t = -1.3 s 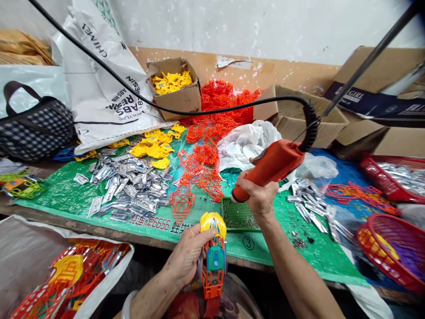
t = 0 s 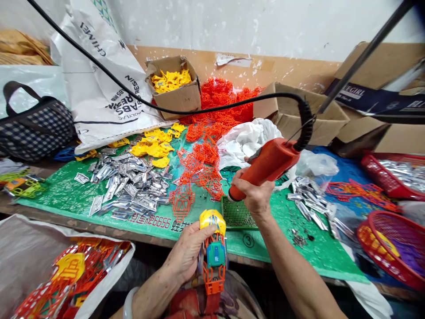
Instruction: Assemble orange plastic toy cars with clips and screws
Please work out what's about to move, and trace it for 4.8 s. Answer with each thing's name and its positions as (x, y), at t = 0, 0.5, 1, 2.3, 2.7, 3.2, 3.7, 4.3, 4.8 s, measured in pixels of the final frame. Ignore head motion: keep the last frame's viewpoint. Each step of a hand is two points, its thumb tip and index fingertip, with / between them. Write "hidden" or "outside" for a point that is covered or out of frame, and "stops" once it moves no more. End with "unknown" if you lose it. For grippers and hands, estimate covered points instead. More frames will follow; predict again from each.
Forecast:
red electric screwdriver: (266, 168) (266, 168) (317, 179) (295, 194) (297, 171) (270, 169) (268, 169) (269, 169) (316, 181)
left hand: (220, 226)/(220, 227) (221, 225)/(220, 226) (219, 225)/(218, 225) (219, 223)/(216, 224) (217, 226)/(218, 225) (219, 230)/(219, 233) (218, 228)/(221, 230) (212, 220)/(214, 228) unknown
right hand: (233, 179)/(238, 178) (234, 179)/(238, 179) (251, 196)/(263, 167) (233, 213)/(247, 186) (249, 184)/(256, 177) (237, 176)/(241, 177) (236, 177)/(239, 178) (237, 177)/(242, 177) (248, 199)/(257, 183)

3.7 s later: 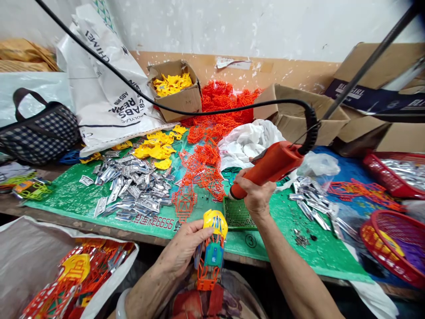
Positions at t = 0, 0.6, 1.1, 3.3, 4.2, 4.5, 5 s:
red electric screwdriver: (268, 169) (269, 169) (315, 179) hidden (233, 162) (293, 167) (300, 169)
assembled orange toy car with yellow hood: (212, 251) (212, 249) hidden (161, 257) hidden hidden hidden
left hand: (220, 228)/(223, 230) (214, 220)/(216, 228) unknown
right hand: (237, 177)/(240, 178) (239, 177)/(243, 177) (250, 199)/(258, 183) unknown

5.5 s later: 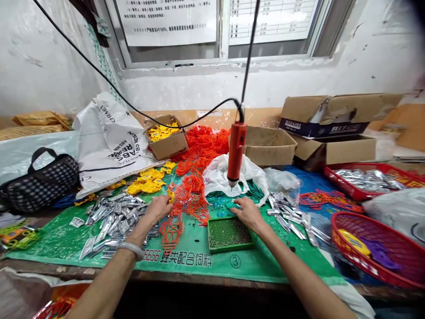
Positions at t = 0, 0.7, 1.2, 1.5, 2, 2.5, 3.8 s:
orange plastic car frame: (171, 234) (173, 230) (181, 234) (195, 247) (192, 240) (195, 246) (198, 254)
teal plastic car canopy: hidden hidden hidden (209, 241) (208, 235) (205, 242) (201, 254)
left hand: (174, 204)/(173, 198) (174, 236)/(180, 233) (183, 227)/(183, 220) (202, 231)/(209, 227) (200, 242)/(205, 246) (192, 236)/(200, 234) (204, 255)/(205, 251)
right hand: (233, 209)/(234, 204) (234, 199)/(235, 195) (261, 204)/(261, 198) (207, 244)/(208, 228) (203, 250)/(210, 224) (206, 250)/(207, 231) (243, 209)/(255, 191)

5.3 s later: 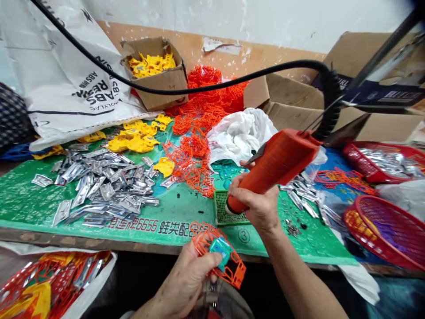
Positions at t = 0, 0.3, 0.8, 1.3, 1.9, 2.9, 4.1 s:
red electric screwdriver: (274, 169) (273, 171) (304, 166) (305, 215) (304, 222) (291, 177) (332, 196)
orange plastic car frame: (219, 256) (219, 254) (214, 244) (213, 244) (214, 245) (213, 247) (208, 241)
teal plastic car canopy: (220, 252) (220, 249) (217, 240) (216, 240) (216, 240) (217, 244) (211, 239)
left hand: (224, 252)/(223, 249) (224, 249)/(222, 248) (222, 240)/(220, 240) (223, 241)/(223, 237) (222, 247)/(221, 243) (222, 246)/(219, 252) (216, 239)/(214, 231)
right hand: (231, 188)/(235, 189) (230, 190)/(234, 191) (243, 186)/(250, 183) (255, 224)/(274, 178) (241, 239)/(248, 215) (239, 192)/(245, 191) (270, 208)/(289, 176)

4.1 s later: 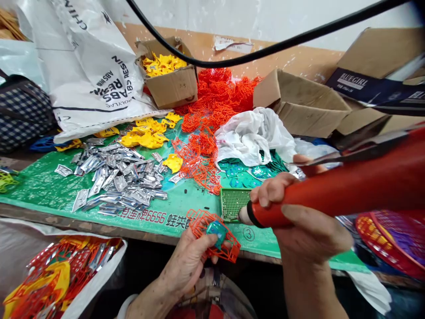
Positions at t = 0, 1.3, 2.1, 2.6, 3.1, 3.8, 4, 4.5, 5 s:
red electric screwdriver: (345, 188) (344, 211) (351, 210) (350, 178) (304, 177) (307, 175) (342, 179) (338, 220) (336, 222)
left hand: (222, 234)/(220, 226) (225, 230)/(222, 224) (224, 234)/(221, 234) (224, 233)/(222, 228) (226, 231)/(223, 227) (222, 226)/(219, 224) (218, 223)/(217, 223) stops
right hand: (279, 204)/(300, 173) (265, 224)/(289, 190) (265, 233)/(281, 195) (270, 200)/(286, 179) (250, 195)/(257, 189) (251, 193)/(259, 187) (267, 199)/(284, 174) (279, 244)/(287, 206) (266, 240)/(276, 230)

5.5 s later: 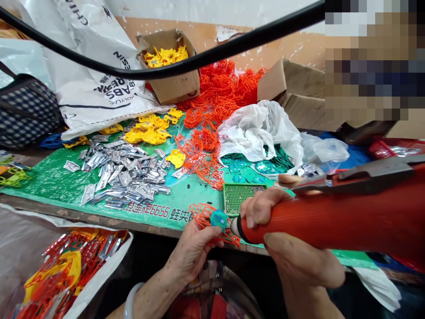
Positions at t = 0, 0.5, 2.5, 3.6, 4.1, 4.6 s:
orange plastic car frame: (215, 225) (216, 226) (231, 226) (223, 217) (212, 216) (212, 213)
teal plastic car canopy: (218, 220) (220, 220) (236, 233) (230, 226) (222, 225) hidden
silver plastic clip: hidden hidden hidden (255, 201) (234, 207) (223, 209)
left hand: (227, 225)/(224, 221) (227, 227)/(224, 222) (241, 228)/(231, 221) (225, 220)/(230, 213) (216, 228)/(227, 220) (206, 219)/(199, 189)
right hand: (266, 234)/(269, 215) (262, 234)/(261, 211) (273, 167)/(282, 154) (251, 213)/(251, 205) (241, 198)/(223, 194) (231, 198)/(224, 209)

